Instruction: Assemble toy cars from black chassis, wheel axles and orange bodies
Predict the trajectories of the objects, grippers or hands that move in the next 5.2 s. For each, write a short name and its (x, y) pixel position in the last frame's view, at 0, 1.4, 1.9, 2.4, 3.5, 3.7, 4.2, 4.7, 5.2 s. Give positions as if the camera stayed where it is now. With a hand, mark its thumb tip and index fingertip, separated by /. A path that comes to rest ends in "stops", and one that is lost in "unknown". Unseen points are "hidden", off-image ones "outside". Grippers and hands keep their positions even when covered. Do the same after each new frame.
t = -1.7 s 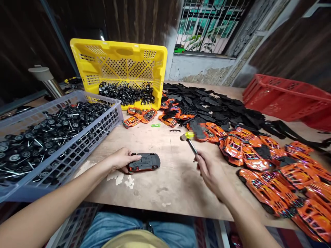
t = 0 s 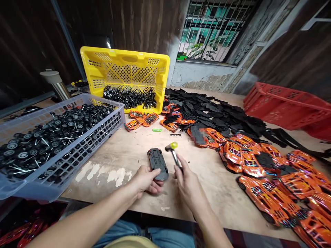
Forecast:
small hammer with yellow head and black grip: (177, 161) (181, 151) stops
black car chassis: hidden hidden hidden hidden (127, 131) (128, 130) (128, 132) (131, 134) (140, 143)
orange car body: (134, 125) (134, 125) (140, 131) (141, 139) (143, 136) stops
black wheel axle with small gearbox: hidden hidden hidden hidden hidden hidden hidden (153, 142) (175, 163)
left hand: (164, 169)/(164, 178) (142, 138)/(143, 130) (139, 136)/(137, 131) (139, 146)/(139, 140) (122, 124)/(130, 129) (122, 125)/(129, 129) (125, 126)/(131, 133) (132, 132)/(132, 136) (137, 137)/(141, 142)
right hand: (176, 165)/(176, 155) (273, 160)/(274, 149) (169, 158)/(166, 151) (163, 142)/(160, 136) (125, 104)/(126, 106) (132, 106)/(134, 103) (126, 105)/(128, 103) (155, 134)/(157, 141) (180, 156)/(177, 158)

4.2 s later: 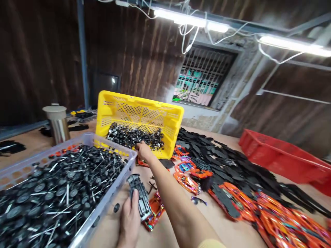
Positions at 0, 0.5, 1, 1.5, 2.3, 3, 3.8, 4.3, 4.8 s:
black car chassis: (140, 197) (142, 198) (166, 233) (167, 229) (162, 232) (162, 237) (155, 236) (150, 236) outside
black wheel axle with small gearbox: hidden (180, 223) outside outside (185, 247) outside outside outside outside
metal axle with two black wheels: hidden hidden hidden hidden hidden hidden (104, 173) (125, 170) (159, 227)
left hand: (138, 189)/(141, 194) (144, 196)/(142, 201) (165, 226)/(165, 226) (175, 235)/(166, 225) (176, 240)/(167, 224) (162, 231)/(161, 224) unknown
right hand: (136, 149)/(137, 146) (182, 208)/(186, 221) outside outside outside/(181, 236) (191, 243)/(183, 224) (105, 178)/(105, 177) (124, 172)/(127, 177) (169, 233)/(166, 232)

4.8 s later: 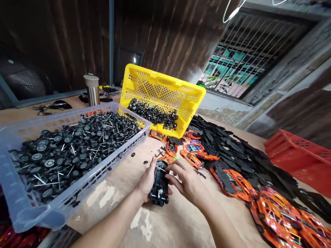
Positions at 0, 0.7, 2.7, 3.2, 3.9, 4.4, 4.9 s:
black car chassis: (160, 183) (163, 189) (158, 177) (161, 182) (161, 175) (162, 171) (163, 172)
orange car body: (167, 159) (167, 159) (168, 179) (166, 185) (167, 184) stops
black wheel axle with small gearbox: (158, 198) (161, 205) hidden hidden hidden hidden hidden
metal axle with two black wheels: (162, 169) (167, 176) hidden hidden hidden hidden hidden
left hand: (154, 156)/(170, 172) (161, 162)/(172, 175) (154, 159)/(161, 165) (163, 166)/(166, 167) (159, 167)/(162, 160) (160, 171)/(161, 160) (158, 168)/(160, 160)
right hand: (169, 173)/(167, 173) (174, 182)/(170, 182) (178, 175)/(174, 166) (173, 179)/(167, 172) (173, 181)/(169, 167) (168, 183)/(168, 169) (169, 183)/(167, 172)

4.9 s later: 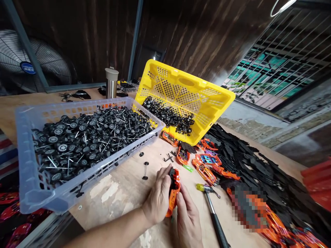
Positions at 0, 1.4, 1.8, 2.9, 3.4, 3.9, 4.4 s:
black car chassis: (172, 180) (182, 198) (183, 197) (192, 213) (215, 247) outside outside
orange car body: (174, 192) (184, 209) (185, 202) (192, 218) outside outside outside
left hand: (168, 175)/(170, 166) (184, 209)/(185, 201) (186, 201)/(188, 193) (194, 220)/(193, 222) outside outside/(200, 235) outside/(194, 247)
right hand: (177, 195)/(176, 180) (181, 179)/(185, 190) (195, 172)/(188, 187) (210, 196)/(204, 214) outside outside outside

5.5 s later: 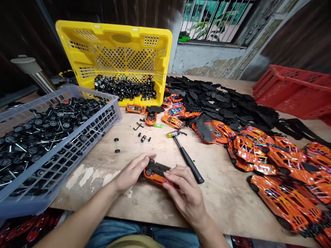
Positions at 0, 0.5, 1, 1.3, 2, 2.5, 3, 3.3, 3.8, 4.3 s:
black car chassis: (158, 169) (159, 178) (162, 179) (159, 178) (155, 180) (149, 178) (156, 179) (159, 176) (161, 182) (168, 181)
orange car body: (157, 178) (160, 173) (162, 174) (160, 173) (156, 175) (151, 173) (157, 173) (159, 172) (161, 177) (168, 175)
left hand: (153, 163)/(158, 163) (156, 178)/(162, 172) (157, 178)/(165, 172) (157, 178)/(165, 171) (154, 181)/(162, 167) (152, 180)/(157, 175) (154, 180)/(158, 171) (152, 180)/(153, 165) (159, 183)/(165, 176) (161, 188)/(163, 177)
right hand: (168, 184)/(164, 177) (167, 179)/(162, 173) (167, 180)/(164, 173) (167, 180)/(164, 172) (167, 181)/(162, 174) (156, 180)/(150, 179) (161, 178)/(161, 172) (165, 180)/(163, 173) (166, 184)/(161, 177) (155, 181)/(164, 166)

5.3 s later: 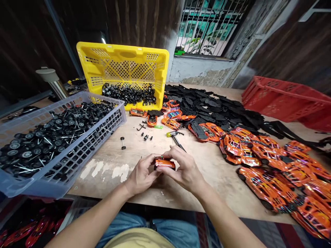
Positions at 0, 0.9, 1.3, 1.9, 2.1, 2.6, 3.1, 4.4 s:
small hammer with yellow head and black grip: (177, 143) (189, 154) (177, 179) (170, 164) (186, 150) (173, 162) (174, 155) (180, 152)
black car chassis: (164, 167) (145, 162) (148, 160) (147, 159) (148, 158) (148, 161) (156, 164) (169, 165)
orange car body: (164, 163) (146, 169) (148, 167) (148, 165) (148, 165) (148, 169) (158, 159) (169, 162)
left hand: (164, 169)/(165, 163) (146, 156)/(140, 160) (147, 154)/(142, 160) (146, 154)/(141, 159) (145, 154)/(141, 158) (145, 157)/(138, 159) (152, 164)/(145, 153) (154, 166)/(158, 162)
right hand: (160, 168)/(163, 160) (192, 166)/(186, 161) (185, 191)/(180, 173) (183, 176)/(177, 160) (186, 173)/(180, 158) (176, 175)/(173, 157) (169, 171)/(173, 152) (178, 163)/(177, 147)

